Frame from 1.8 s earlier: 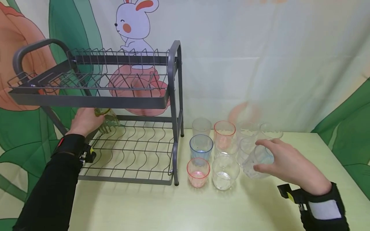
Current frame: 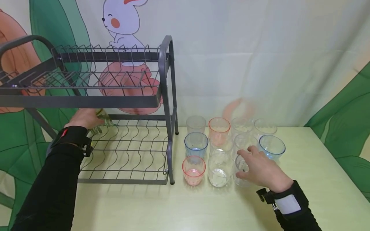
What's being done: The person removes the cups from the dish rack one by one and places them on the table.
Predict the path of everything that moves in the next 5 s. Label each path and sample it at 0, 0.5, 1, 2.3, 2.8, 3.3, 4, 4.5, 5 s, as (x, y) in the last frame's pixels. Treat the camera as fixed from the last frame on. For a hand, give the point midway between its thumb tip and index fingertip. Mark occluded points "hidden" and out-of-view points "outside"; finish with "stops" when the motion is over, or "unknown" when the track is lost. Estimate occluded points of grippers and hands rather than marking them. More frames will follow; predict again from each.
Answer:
yellow translucent cup: (100, 121) (99, 122) hidden (128, 136) (140, 145) (154, 149) (173, 151) (175, 152) (178, 152)
right hand: (227, 159) (228, 157) (232, 150) (204, 144) (187, 148) (171, 150) (177, 145) stops

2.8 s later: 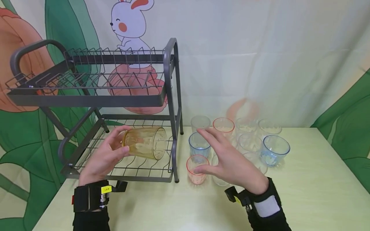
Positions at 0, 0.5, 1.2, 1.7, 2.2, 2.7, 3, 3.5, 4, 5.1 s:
yellow translucent cup: (145, 142) (158, 147) (177, 149) (179, 150) (182, 150) (201, 144) (221, 136) (253, 139) (283, 154) (279, 171)
left hand: (135, 134) (146, 139) (165, 143) (166, 144) (170, 144) (173, 144) (173, 143) (172, 143) (174, 144) (176, 144)
right hand: (190, 146) (175, 148) (180, 143) (178, 143) (180, 144) (196, 141) (214, 132) (239, 133) (264, 143) (260, 159)

